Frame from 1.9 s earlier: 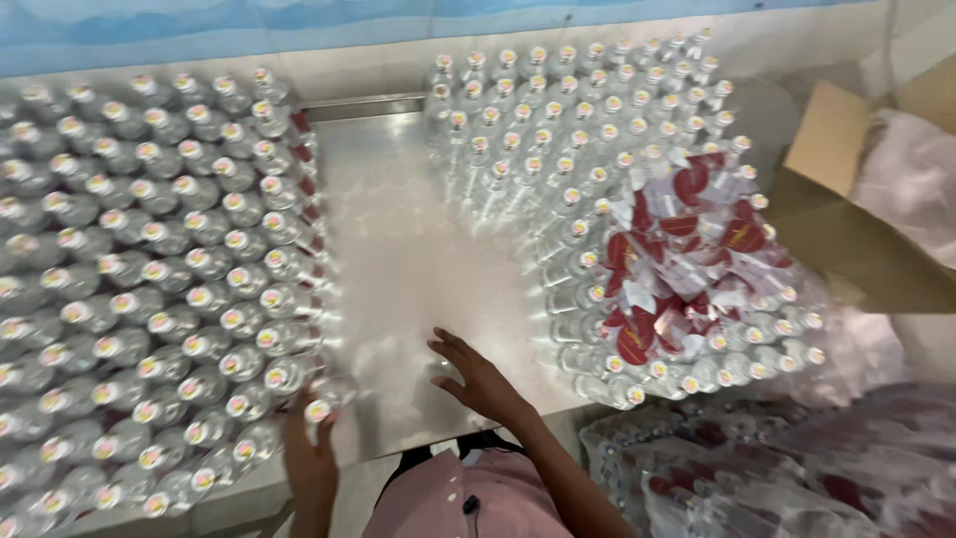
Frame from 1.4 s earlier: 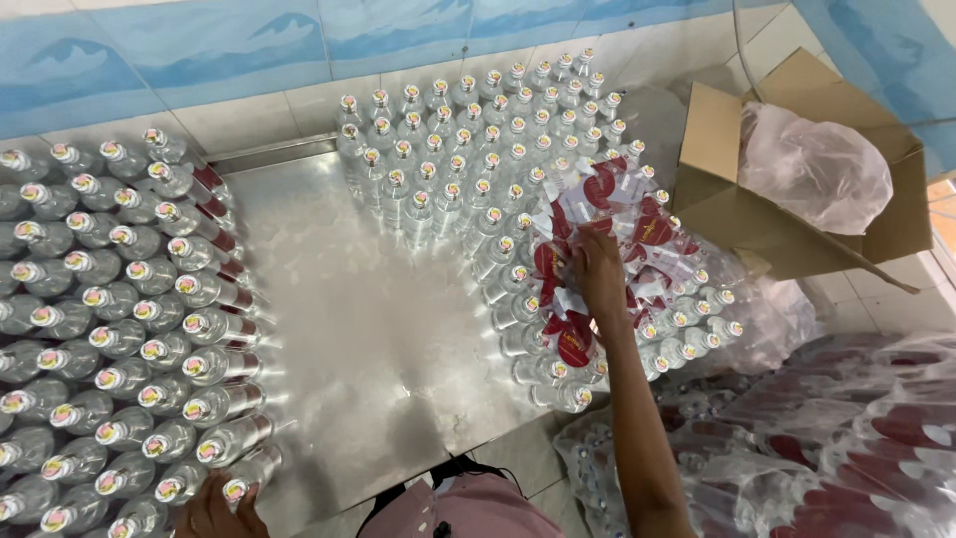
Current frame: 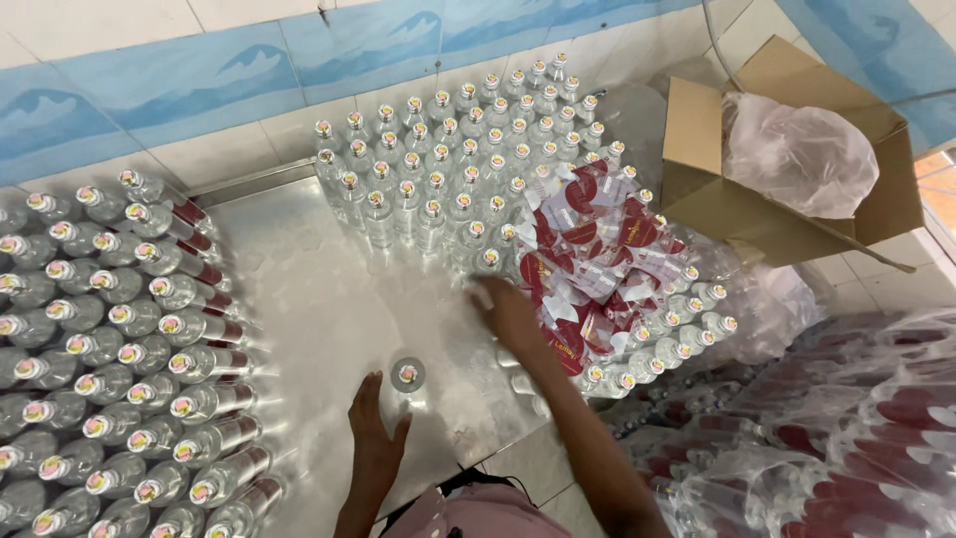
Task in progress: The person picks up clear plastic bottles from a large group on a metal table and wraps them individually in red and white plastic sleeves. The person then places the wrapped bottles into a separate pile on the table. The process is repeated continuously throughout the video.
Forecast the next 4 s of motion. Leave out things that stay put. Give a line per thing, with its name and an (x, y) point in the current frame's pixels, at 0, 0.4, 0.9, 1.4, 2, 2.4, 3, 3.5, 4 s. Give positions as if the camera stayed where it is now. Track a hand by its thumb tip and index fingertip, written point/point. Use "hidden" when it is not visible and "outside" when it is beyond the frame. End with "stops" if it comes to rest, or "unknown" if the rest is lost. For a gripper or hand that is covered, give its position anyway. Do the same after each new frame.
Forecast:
red and white plastic sleeve: hidden (559, 227) (409, 362) (400, 384) (408, 375) (409, 379) (419, 380) (413, 385) (414, 388)
left hand: (407, 412)/(377, 375) (372, 430)/(344, 397) (391, 382)/(374, 345) (413, 383)/(391, 396) (377, 374)/(380, 361) (390, 370)/(385, 359) (418, 396)/(402, 348) (412, 396)/(389, 348) (418, 383)/(406, 356)
right hand: (469, 293)/(470, 277) (561, 227)/(555, 221) (438, 365)/(430, 363) (415, 397)/(421, 371) (427, 376)/(424, 366) (434, 379)/(426, 376) (433, 383)/(429, 366) (407, 401)/(415, 347) (404, 398)/(406, 355)

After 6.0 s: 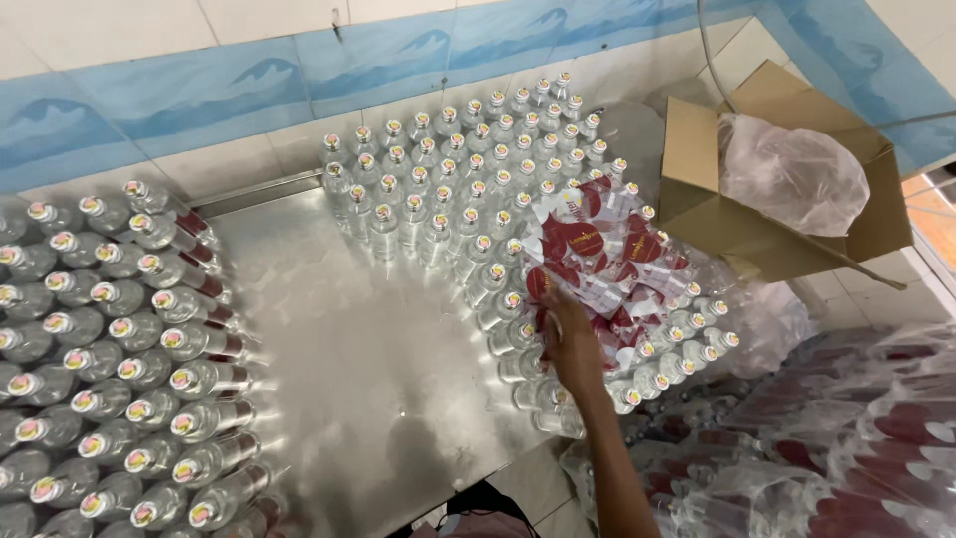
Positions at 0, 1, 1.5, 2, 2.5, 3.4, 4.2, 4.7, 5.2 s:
clear plastic bottle: hidden (390, 327) (420, 406) hidden hidden (420, 415) stops
red and white plastic sleeve: (571, 247) (587, 237) (438, 365) (399, 405) (408, 404) (422, 425) (418, 421) stops
left hand: (313, 478)/(284, 463) (406, 324)/(393, 307) (432, 413)/(426, 389) (395, 402)/(388, 387) (415, 393)/(410, 399) (386, 421)/(384, 413) (391, 415)/(380, 403) (391, 410)/(391, 396) (432, 424)/(406, 381)
right hand: (549, 323)/(542, 299) (576, 263)/(573, 256) (475, 384)/(467, 363) (407, 478)/(402, 449) (430, 411)/(429, 382) (447, 405)/(440, 395) (447, 412)/(439, 405) (446, 403)/(441, 398) (444, 405)/(436, 391)

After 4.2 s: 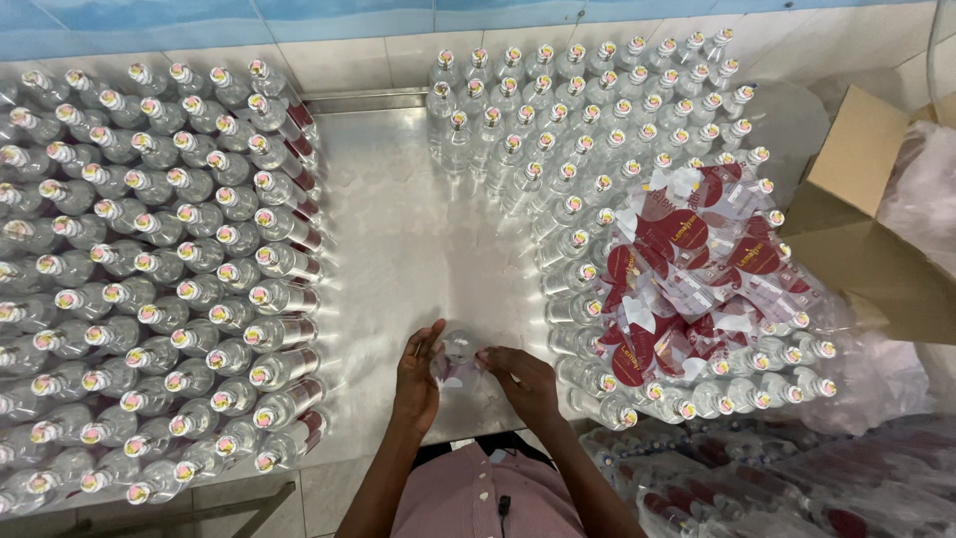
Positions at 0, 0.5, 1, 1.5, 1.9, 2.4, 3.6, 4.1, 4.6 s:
clear plastic bottle: (457, 356) (460, 353) (461, 351) (457, 349) (461, 351) (458, 337) (313, 91) stops
clear plastic bottle: hidden hidden hidden (458, 141) (458, 141) (458, 141) (458, 141) (457, 166) (461, 308)
red and white plastic sleeve: (457, 360) (463, 356) (463, 356) (459, 356) (463, 360) (467, 351) (325, 112) stops
left hand: (433, 347)/(426, 332) (435, 342)/(437, 329) (470, 367)/(455, 319) (453, 358)/(440, 318) (468, 361)/(458, 331) (456, 331)/(444, 305) (464, 130)/(466, 99) (463, 172)/(466, 154) (456, 322)/(473, 300)
right hand: (487, 360)/(481, 352) (489, 351)/(485, 345) (486, 353)/(482, 337) (442, 369)/(456, 321) (449, 369)/(454, 324) (452, 365)/(470, 315) (653, 265)/(664, 229) (642, 255)/(657, 228) (662, 241)/(656, 238)

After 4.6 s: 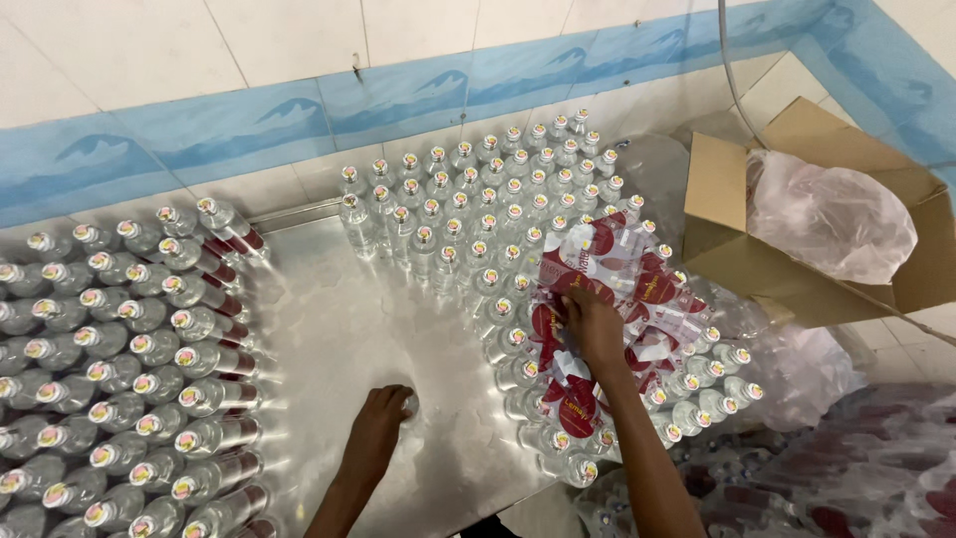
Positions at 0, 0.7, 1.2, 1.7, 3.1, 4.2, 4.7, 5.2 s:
clear plastic bottle: (405, 403) (397, 414) (390, 424) (391, 429) (406, 421) (382, 398) (245, 262) (228, 257)
red and white plastic sleeve: (577, 287) (399, 424) (413, 471) (416, 437) (414, 426) (393, 407) (255, 272) (245, 271)
left hand: (400, 420)/(412, 393) (384, 433)/(377, 414) (400, 468)/(395, 463) (370, 435)/(381, 424) (411, 437)/(388, 399) (382, 398)/(369, 375) (240, 260)/(235, 252) (327, 259)/(321, 230)
right hand: (567, 300)/(563, 298) (406, 477)/(396, 458) (420, 478)/(416, 450) (430, 438)/(423, 423) (400, 442)/(411, 390) (403, 444)/(417, 390) (479, 441)/(481, 397) (563, 322)/(561, 285)

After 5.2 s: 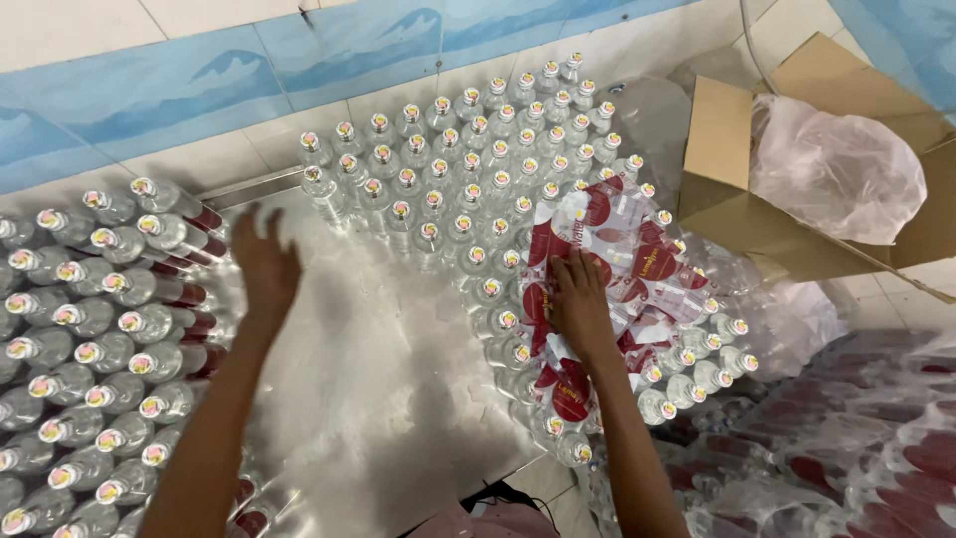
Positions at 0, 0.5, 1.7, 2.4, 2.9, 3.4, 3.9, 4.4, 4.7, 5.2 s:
clear plastic bottle: (430, 244) (429, 255) hidden (391, 410) (389, 428) (387, 424) (390, 420) (387, 416) (392, 418) (383, 412)
red and white plastic sleeve: (568, 254) (569, 253) (371, 433) (386, 428) (396, 425) stops
left hand: (290, 241)/(279, 208) (429, 257)/(427, 241) (367, 433)/(355, 405) (320, 461)/(363, 437) (367, 427)/(367, 411) (358, 432)/(355, 405) (404, 431)/(371, 388) (383, 433)/(362, 392) (388, 432)/(381, 400) (388, 416)/(371, 390)
right hand: (557, 300)/(554, 260) (558, 280)/(553, 272) (409, 468)/(387, 467) (402, 437)/(402, 416) (418, 434)/(409, 422) (418, 424)/(401, 408) (407, 429)/(398, 395) (380, 442)/(384, 388) (389, 440)/(385, 389) (385, 439)/(389, 382)

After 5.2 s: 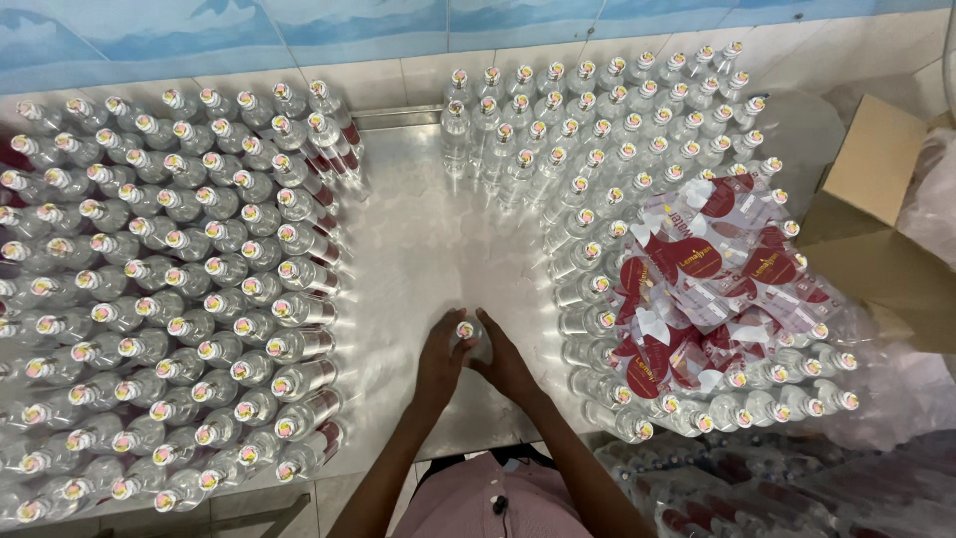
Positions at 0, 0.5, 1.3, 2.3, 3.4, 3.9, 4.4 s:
clear plastic bottle: (468, 333) (365, 208) (335, 172) stops
clear plastic bottle: (456, 127) (456, 127) (456, 127) (495, 336) (496, 347) hidden hidden
red and white plastic sleeve: (472, 345) (370, 221) (347, 189) stops
red and white plastic sleeve: hidden hidden hidden hidden (657, 276) (577, 341) (493, 334)
left hand: (471, 338)/(461, 312) (366, 201)/(354, 181) (450, 132)/(446, 95) (480, 349)/(501, 323) (506, 370)/(501, 334) (525, 362)/(520, 332) (492, 347)/(469, 340)
right hand: (465, 357)/(479, 310) (554, 340)/(568, 306) (668, 270)/(672, 240) (681, 241)/(690, 206) (640, 274)/(670, 236) (587, 318)/(592, 298) (513, 359)/(531, 327)

